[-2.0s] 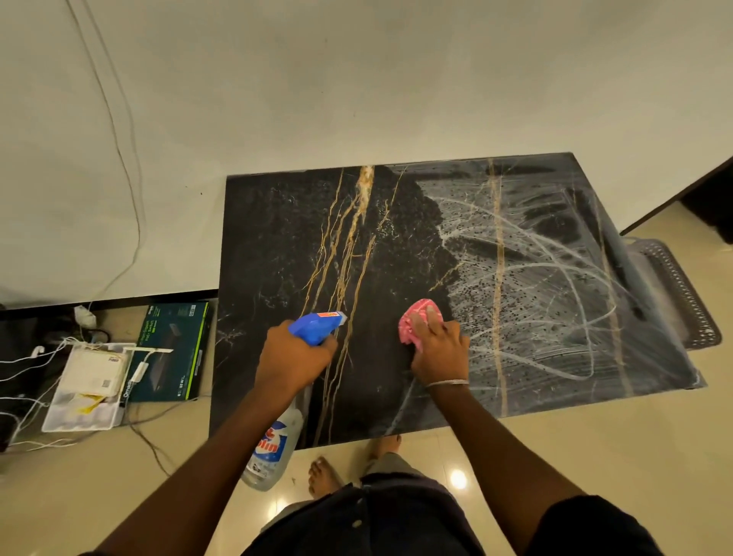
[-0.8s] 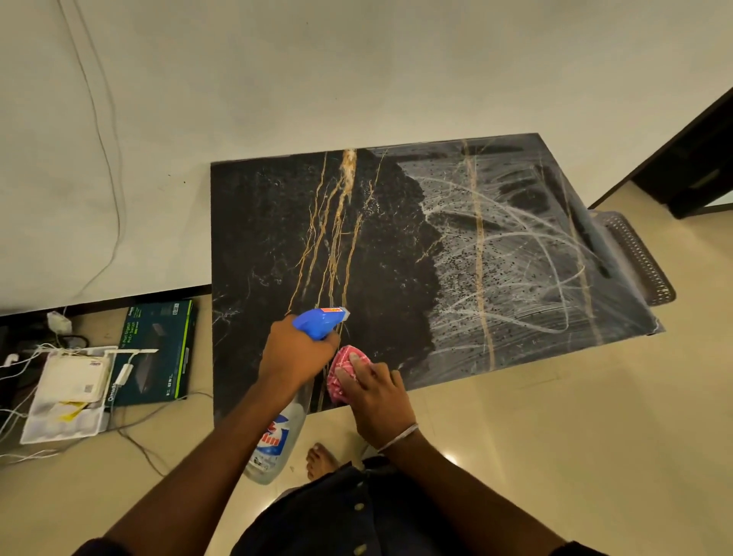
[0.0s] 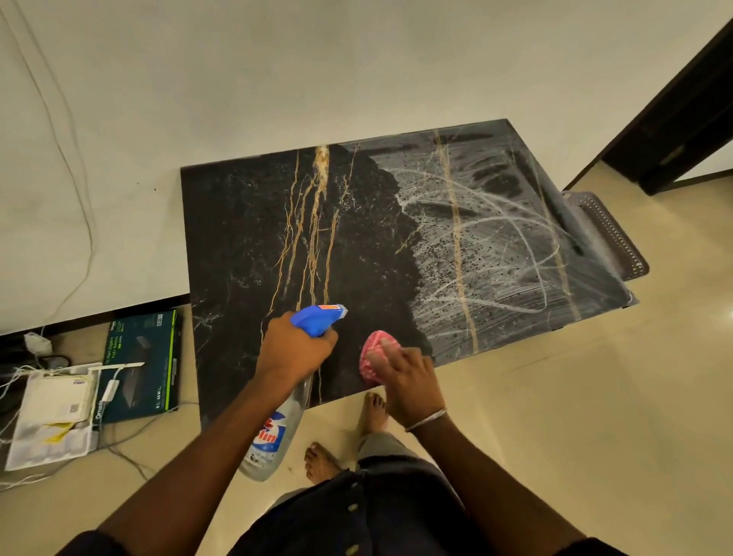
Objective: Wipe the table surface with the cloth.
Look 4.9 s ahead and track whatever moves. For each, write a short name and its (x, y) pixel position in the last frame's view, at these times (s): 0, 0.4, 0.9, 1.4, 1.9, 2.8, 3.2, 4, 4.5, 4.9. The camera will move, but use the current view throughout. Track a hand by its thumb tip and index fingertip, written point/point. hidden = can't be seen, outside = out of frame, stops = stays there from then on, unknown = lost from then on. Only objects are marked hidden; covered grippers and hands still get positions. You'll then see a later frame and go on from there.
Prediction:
clear spray bottle with blue nozzle: (286, 397) (284, 397) (300, 371) (308, 349) (317, 330) (293, 307) (290, 303) (294, 283) (294, 273) (295, 257)
pink patterned cloth: (379, 355) (405, 339) (448, 314) (378, 321) (379, 307) (362, 290) (409, 259) (358, 252) (420, 221) (358, 228)
left hand: (328, 329)/(318, 325) (325, 329)/(313, 324) (338, 305)/(325, 300) (340, 288)/(332, 287) (346, 271)/(335, 267) (323, 246)/(315, 247) (320, 243)/(311, 241) (321, 232)/(315, 233) (321, 225)/(316, 224) (321, 212)/(316, 210)
right hand: (386, 400)/(373, 364) (401, 374)/(399, 344) (445, 343)/(445, 315) (382, 347)/(375, 322) (379, 336)/(374, 306) (369, 314)/(357, 291) (402, 280)/(405, 257) (359, 276)/(353, 252) (417, 242)/(415, 220) (367, 246)/(356, 227)

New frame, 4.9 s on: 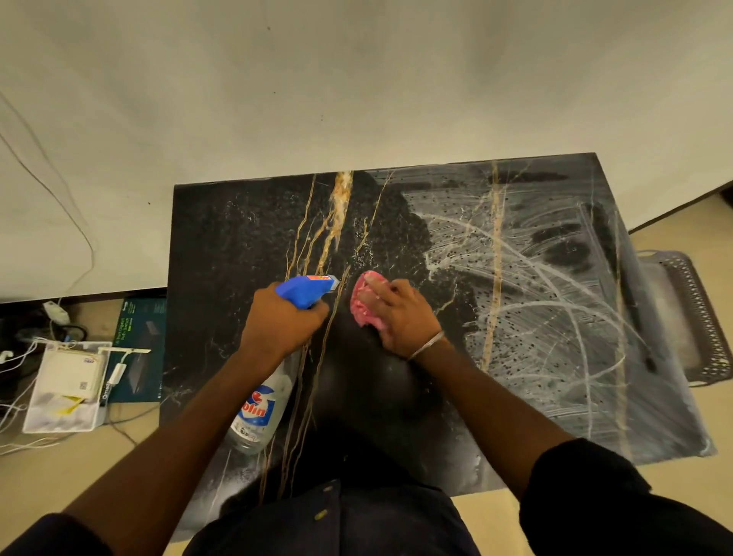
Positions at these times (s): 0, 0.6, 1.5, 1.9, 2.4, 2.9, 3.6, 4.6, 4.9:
clear spray bottle with blue nozzle: (273, 369) (279, 335) (259, 294) (264, 293) (268, 296) (277, 315) (294, 369) (333, 436) (342, 441)
pink patterned cloth: (370, 298) (353, 258) (394, 179) (371, 184) (410, 176) (419, 204) (403, 258) (492, 301) (424, 345)
left hand: (317, 303)/(310, 302) (320, 276)/(313, 275) (300, 239)/(296, 237) (305, 239)/(301, 239) (309, 243)/(305, 242) (323, 256)/(316, 253) (336, 303)/(329, 301) (380, 361)/(371, 356) (389, 369)/(379, 367)
right hand: (377, 323)/(367, 296) (354, 283)/(348, 257) (396, 207)/(399, 180) (378, 207)/(369, 193) (410, 196)/(410, 177) (420, 226)/(411, 205) (408, 283)/(397, 264) (494, 318)/(490, 297) (429, 369)/(424, 340)

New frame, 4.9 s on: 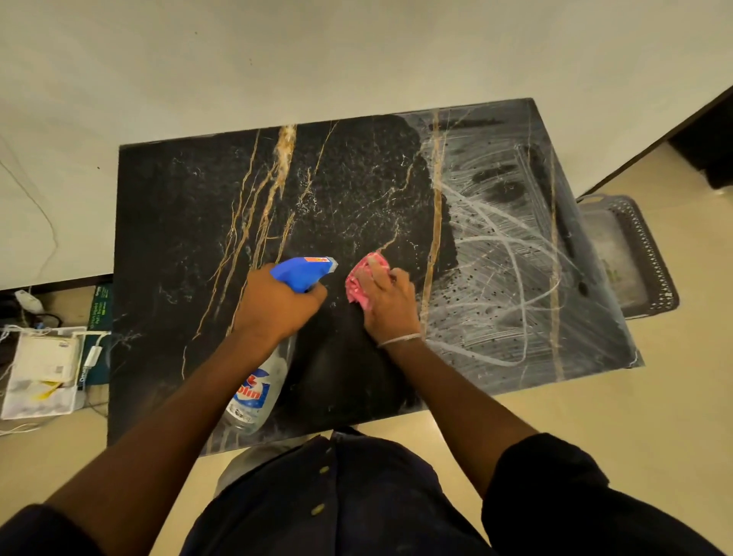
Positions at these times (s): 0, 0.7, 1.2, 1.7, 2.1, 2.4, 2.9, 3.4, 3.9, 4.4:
clear spray bottle with blue nozzle: (270, 350) (273, 369) (276, 391) (293, 414) (305, 445) (309, 421) (328, 380) (347, 358) (324, 330) (313, 306)
pink patterned cloth: (366, 280) (374, 310) (452, 309) (440, 360) (396, 379) (471, 345) (405, 357) (454, 314) (484, 283) (426, 277)
left hand: (315, 284)/(305, 283) (320, 302)/(307, 301) (324, 327)/(313, 319) (343, 344)/(330, 337) (359, 373)/(340, 364) (358, 348)/(340, 338) (376, 313)/(360, 307) (389, 291)/(372, 289) (367, 263)/(350, 260) (359, 244)/(345, 246)
right hand: (372, 303)/(366, 275) (376, 336)/(372, 306) (448, 328)/(448, 303) (432, 384)/(432, 357) (397, 407)/(391, 377) (469, 370)/(464, 346) (406, 389)/(399, 356) (448, 338)/(449, 310) (480, 306)/(480, 280) (429, 300)/(419, 276)

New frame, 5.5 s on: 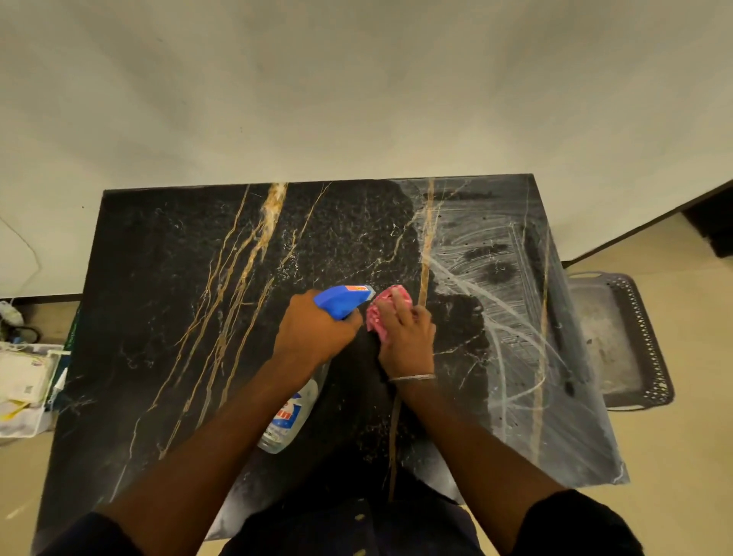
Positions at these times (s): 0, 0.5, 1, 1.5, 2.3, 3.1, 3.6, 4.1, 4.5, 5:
clear spray bottle with blue nozzle: (305, 373) (300, 352) (293, 333) (291, 315) (286, 300) (284, 291) (312, 305) (329, 296) (336, 309) (328, 342)
pink patterned cloth: (388, 310) (450, 284) (454, 264) (401, 246) (451, 214) (465, 190) (379, 196) (475, 190) (453, 230) (427, 258)
left hand: (359, 311)/(337, 317) (345, 295)/(335, 298) (337, 277)/(327, 278) (331, 261)/(325, 264) (323, 240)/(316, 243) (318, 234)/(311, 237) (347, 252)/(340, 253) (359, 244)/(353, 248) (370, 253)/(362, 257) (363, 282)/(356, 286)
right hand: (382, 334)/(382, 307) (441, 299)/(447, 275) (450, 286)/(448, 263) (403, 265)/(398, 246) (450, 233)/(452, 209) (464, 207)/(467, 181) (388, 221)/(370, 192) (479, 215)/(474, 184) (457, 253)/(443, 231) (430, 281)/(423, 256)

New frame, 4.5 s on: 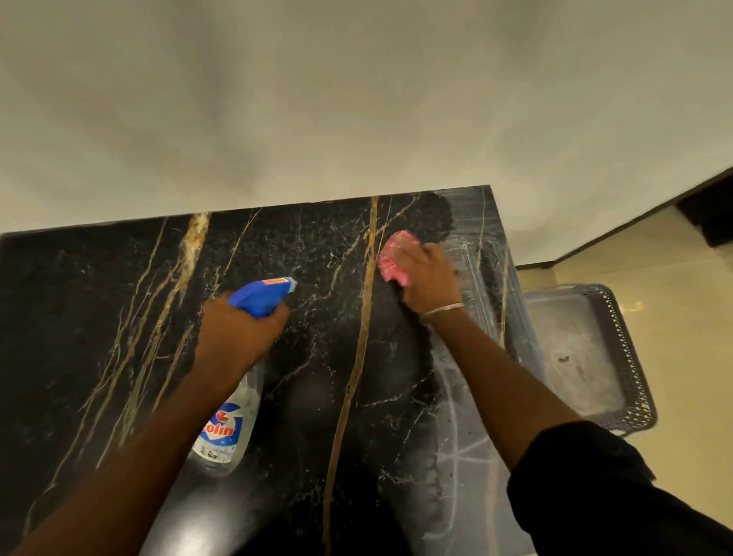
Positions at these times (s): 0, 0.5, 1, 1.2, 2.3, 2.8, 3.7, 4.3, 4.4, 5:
clear spray bottle with blue nozzle: (234, 379) (222, 423) (231, 443) (233, 449) (246, 468) (230, 491) outside outside outside outside
pink patterned cloth: (399, 256) (366, 292) (404, 315) (374, 341) (421, 390) (459, 387) (392, 472) (423, 504) (386, 530) (446, 520)
left hand: (278, 306)/(269, 310) (268, 342)/(259, 348) (281, 364)/(271, 368) (285, 369)/(273, 373) (306, 395)/(292, 395) (294, 415)/(279, 413) (311, 497)/(293, 505) (325, 511)/(307, 522) (326, 518)/(307, 527) (321, 537)/(304, 545)
right hand: (405, 282)/(388, 258) (371, 319)/(362, 290) (403, 343)/(399, 309) (378, 371)/(365, 339) (412, 420)/(415, 383) (453, 411)/(453, 382) (389, 505)/(387, 469) (407, 535)/(415, 498) outside/(378, 529) (429, 546)/(439, 512)

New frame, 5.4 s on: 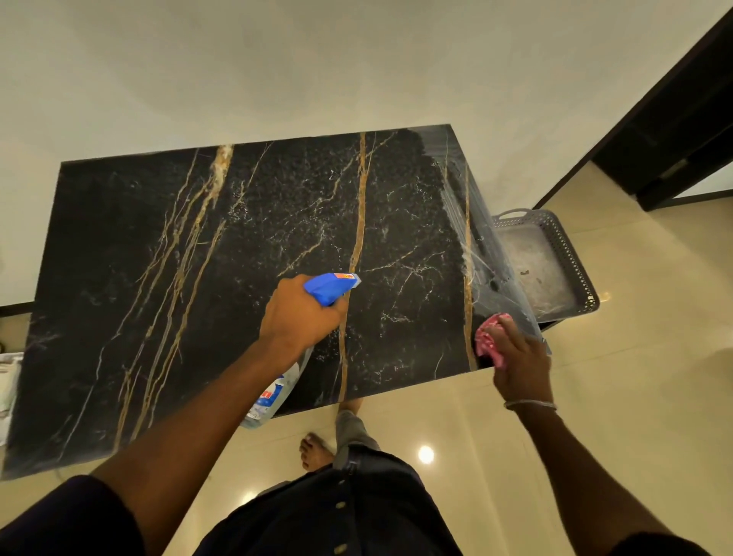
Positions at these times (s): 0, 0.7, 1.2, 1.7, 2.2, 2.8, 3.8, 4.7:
clear spray bottle with blue nozzle: (286, 353) (310, 338) (345, 291) (352, 272) (354, 261) (348, 246) (333, 219) (323, 188)
pink patterned cloth: (495, 337) (510, 330) (435, 327) (427, 310) (449, 269) (461, 240) (423, 197) (431, 148)
left hand: (338, 295)/(326, 300) (359, 283)/(347, 284) (389, 241)/(375, 246) (396, 224)/(380, 230) (395, 217)/(381, 220) (388, 203)/(376, 208) (369, 176)/(358, 179) (359, 147)/(351, 149)
right hand: (497, 354)/(489, 333) (507, 355)/(504, 326) (436, 361)/(427, 322) (423, 337)/(419, 304) (441, 297)/(441, 266) (451, 261)/(454, 236) (428, 217)/(418, 195) (432, 153)/(431, 141)

